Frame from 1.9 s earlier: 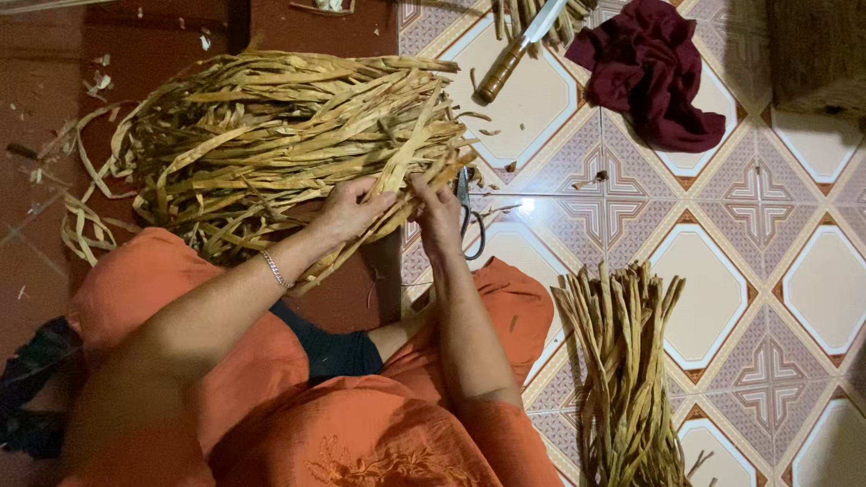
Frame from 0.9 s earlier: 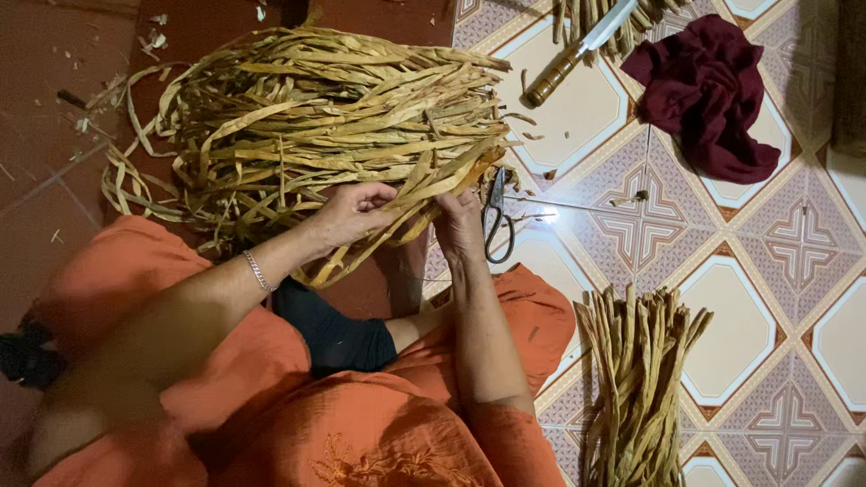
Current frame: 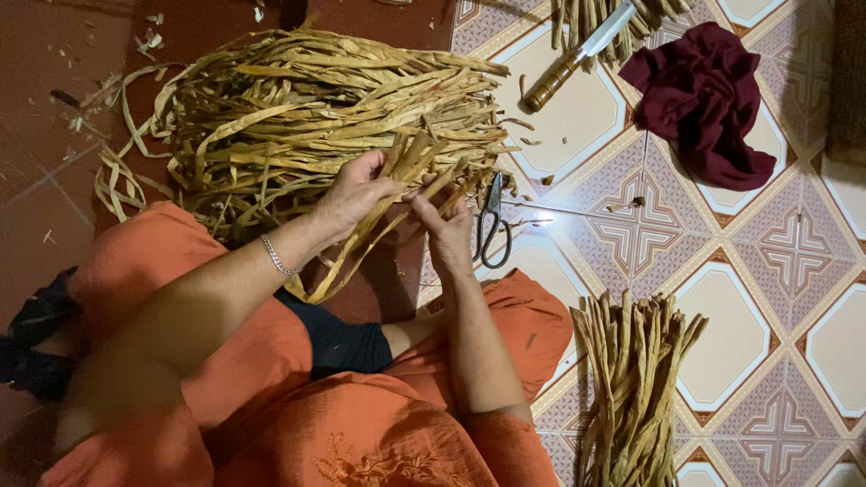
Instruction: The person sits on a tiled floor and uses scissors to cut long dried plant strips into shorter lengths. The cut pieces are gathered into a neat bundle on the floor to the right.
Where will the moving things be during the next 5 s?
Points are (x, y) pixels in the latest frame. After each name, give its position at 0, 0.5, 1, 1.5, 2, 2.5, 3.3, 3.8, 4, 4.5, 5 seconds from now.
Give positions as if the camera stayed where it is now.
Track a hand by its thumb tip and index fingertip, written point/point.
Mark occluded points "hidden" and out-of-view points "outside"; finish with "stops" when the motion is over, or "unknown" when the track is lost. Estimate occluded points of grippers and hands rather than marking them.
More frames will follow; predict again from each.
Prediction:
black metal scissors: (491, 223) (491, 223) (491, 223) (468, 237) (488, 232) (474, 250) (457, 252) (450, 248) (447, 251) stops
bunch of dried plant strips: (380, 206) (386, 216) (401, 207) (380, 221) (362, 230) (400, 239) (395, 249) (392, 240) (396, 243) stops
left hand: (404, 185)/(406, 172) (415, 196)/(420, 189) (431, 196)/(428, 191) (396, 187)/(396, 188) (390, 196)/(392, 203) (457, 205)/(454, 202) (442, 228)/(437, 227) (431, 217)/(424, 206) (426, 232)/(424, 219) (433, 231)/(430, 214) (432, 221)/(435, 224)
right hand: (419, 199)/(425, 184) (414, 204)/(417, 196) (410, 220)/(417, 190) (467, 238)/(479, 229) (479, 240)/(501, 237) (497, 243)/(458, 226) (459, 263)/(440, 243) (437, 256)/(450, 227) (429, 253)/(450, 224) (443, 243)/(446, 230) (441, 249)/(434, 229)

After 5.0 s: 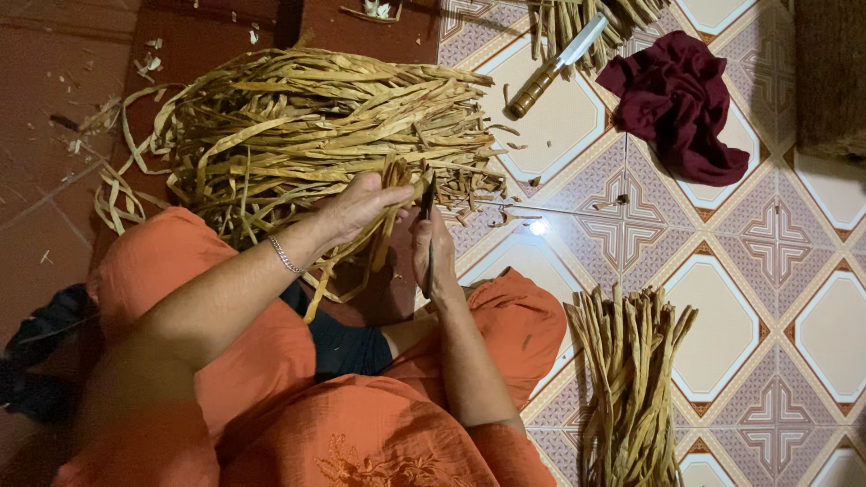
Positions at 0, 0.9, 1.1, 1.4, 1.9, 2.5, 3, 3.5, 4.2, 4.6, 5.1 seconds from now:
black metal scissors: (428, 225) (420, 228) (418, 228) (431, 223) (443, 228) (449, 217) (451, 218) (452, 216) (449, 219) (435, 220) (450, 219)
left hand: (411, 190)/(416, 195) (408, 191)/(408, 200) (406, 193)/(407, 201) (400, 201)/(398, 209) (401, 220)/(400, 209) (416, 212)/(426, 208) (415, 210)/(414, 206) (419, 204)/(422, 206) (420, 195)/(429, 195) (418, 191)/(425, 198) (413, 187)/(418, 184)
right hand: (424, 222)/(414, 201) (420, 230)/(406, 206) (414, 232)/(405, 211) (440, 213)/(419, 216) (425, 218)/(427, 210) (437, 206)/(434, 210) (441, 203)/(440, 213) (440, 206)/(439, 212) (443, 210)/(436, 202) (429, 214)/(424, 199) (453, 212)/(433, 209)

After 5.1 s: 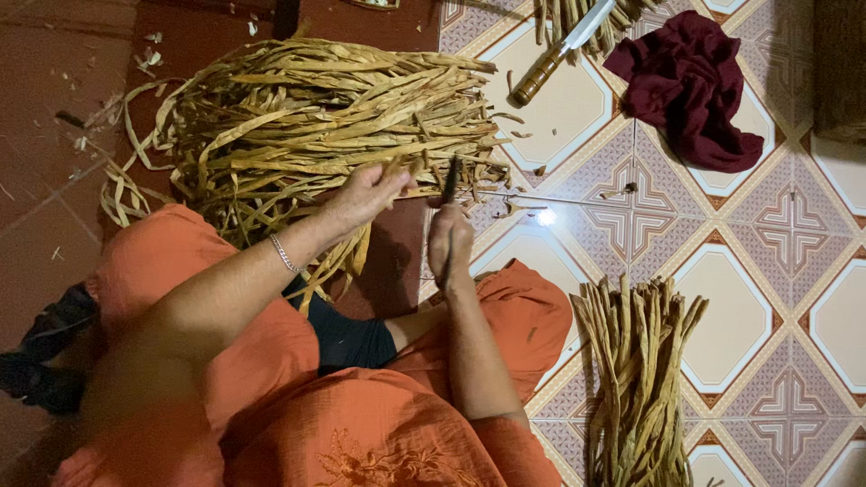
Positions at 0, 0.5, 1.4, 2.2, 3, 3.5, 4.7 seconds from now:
black metal scissors: (448, 214) (493, 215) (470, 218) (441, 241) (441, 234) (483, 231) (491, 231)
bunch of dried plant strips: (352, 230) (333, 230) (380, 251) (380, 245) (381, 239) (380, 242) (405, 254)
left hand: (405, 176)/(411, 174) (384, 184)/(390, 184) (431, 221)/(422, 214) (427, 200)/(419, 200) (429, 200)/(406, 187) (421, 196)/(416, 200) (453, 223)/(445, 220)
right hand: (451, 206)/(429, 201) (513, 194)/(483, 200) (449, 213)/(461, 198) (433, 241)/(433, 211) (440, 235)/(425, 223) (505, 222)/(466, 214) (468, 229)/(478, 224)

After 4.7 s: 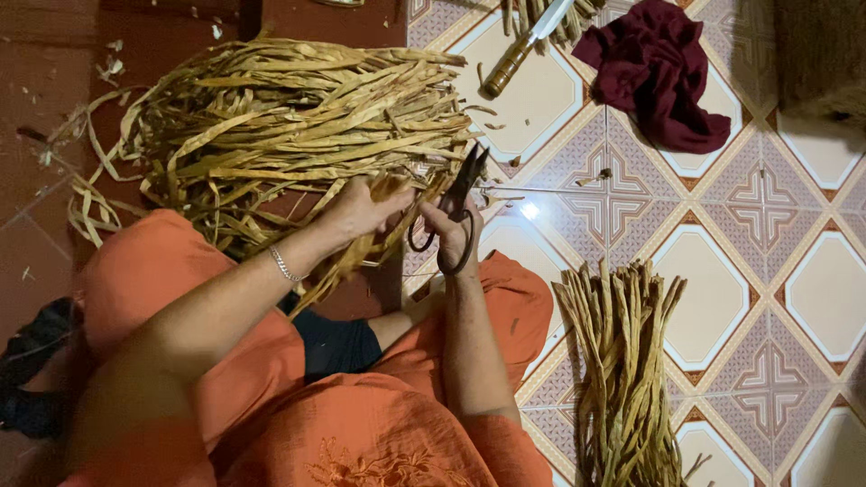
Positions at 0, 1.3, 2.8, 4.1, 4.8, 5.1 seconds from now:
black metal scissors: (453, 207) (405, 206) (491, 200) (418, 203) (373, 243) (329, 292)
bunch of dried plant strips: (359, 239) (350, 224) (376, 240) (362, 217) (331, 206) (277, 218)
left hand: (410, 201)/(403, 199) (402, 178)/(391, 181) (422, 219)/(417, 212) (409, 170)/(399, 172) (363, 153)/(363, 156) (312, 167)/(301, 164)
right hand: (425, 205)/(438, 199) (407, 210)/(405, 199) (450, 196)/(460, 177) (413, 202)/(406, 195) (389, 225)/(411, 207) (380, 246)/(389, 227)

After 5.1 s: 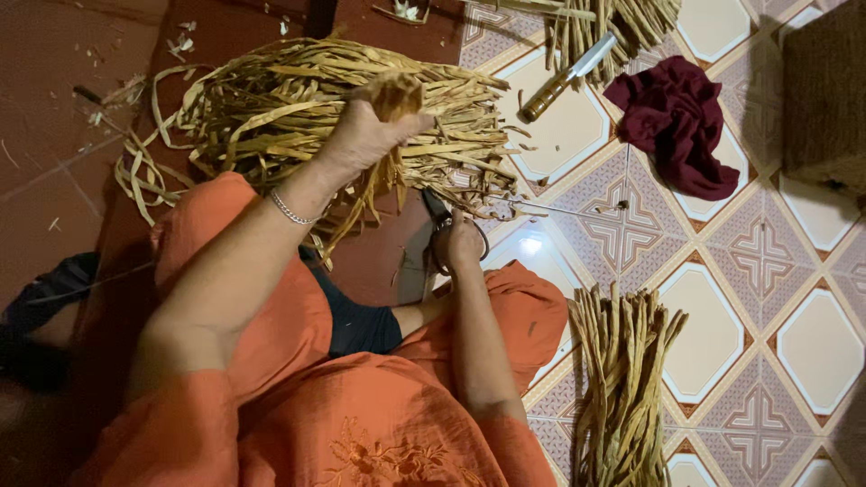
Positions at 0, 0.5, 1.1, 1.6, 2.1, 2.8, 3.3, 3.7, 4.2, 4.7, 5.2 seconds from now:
black metal scissors: (445, 227) (392, 364) (392, 364) (392, 364) (392, 364) (392, 364) (392, 364) (392, 364) (469, 100) (471, 120) outside
bunch of dried plant strips: (379, 162) (460, 196) (505, 236) (517, 267) (472, 219) (532, 264) (442, 188) (409, 97) (363, 22) (345, 55) (368, 85)
left hand: (426, 116)/(414, 113) (536, 259)/(539, 211) (494, 282)/(509, 261) (438, 131)/(460, 145) outside (465, 198)/(487, 243) (453, 30)/(456, 41) outside outside (403, 4)/(394, 9) (416, 72)/(416, 76)
right hand: (441, 224)/(451, 207) (466, 207)/(472, 168) (627, 256)/(620, 243) (677, 389)/(670, 378) (673, 366)/(666, 363) (650, 319)/(638, 307) (464, 327)/(461, 315) (375, 244)/(363, 215) (456, 179)/(469, 167) (457, 180)/(474, 171) (500, 137)/(458, 117)

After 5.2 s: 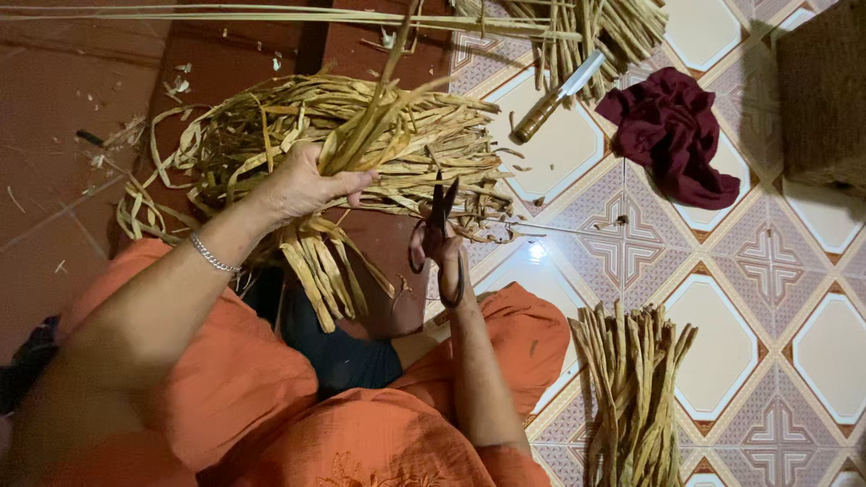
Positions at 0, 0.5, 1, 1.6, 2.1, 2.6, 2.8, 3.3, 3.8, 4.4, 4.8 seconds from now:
black metal scissors: (438, 235) (472, 237) (504, 235) (513, 233) (514, 227) (451, 240) (434, 242) (475, 213) (489, 223) (487, 220) (474, 227)
bunch of dried plant strips: (321, 196) (333, 190) (355, 216) (348, 208) (341, 211) (301, 203) (309, 210) (347, 243) (360, 230) (374, 232) (349, 204)
left hand: (370, 179)/(371, 179) (377, 180)/(377, 192) (391, 220)/(380, 226) (392, 215)/(382, 218) (381, 220)/(372, 225) (339, 180)/(346, 182) (342, 196)/(340, 204) (364, 250)/(328, 263) (396, 231)/(398, 215) (412, 225)/(406, 232) (387, 178)/(391, 184)
right hand: (462, 237)/(422, 206) (483, 234)/(455, 216) (502, 243)/(476, 211) (488, 249)/(493, 201) (508, 230)/(479, 206) (459, 230)/(422, 230) (429, 227)/(404, 226) (464, 203)/(452, 203) (464, 218)/(456, 216) (465, 216)/(463, 205) (471, 221)/(456, 203)

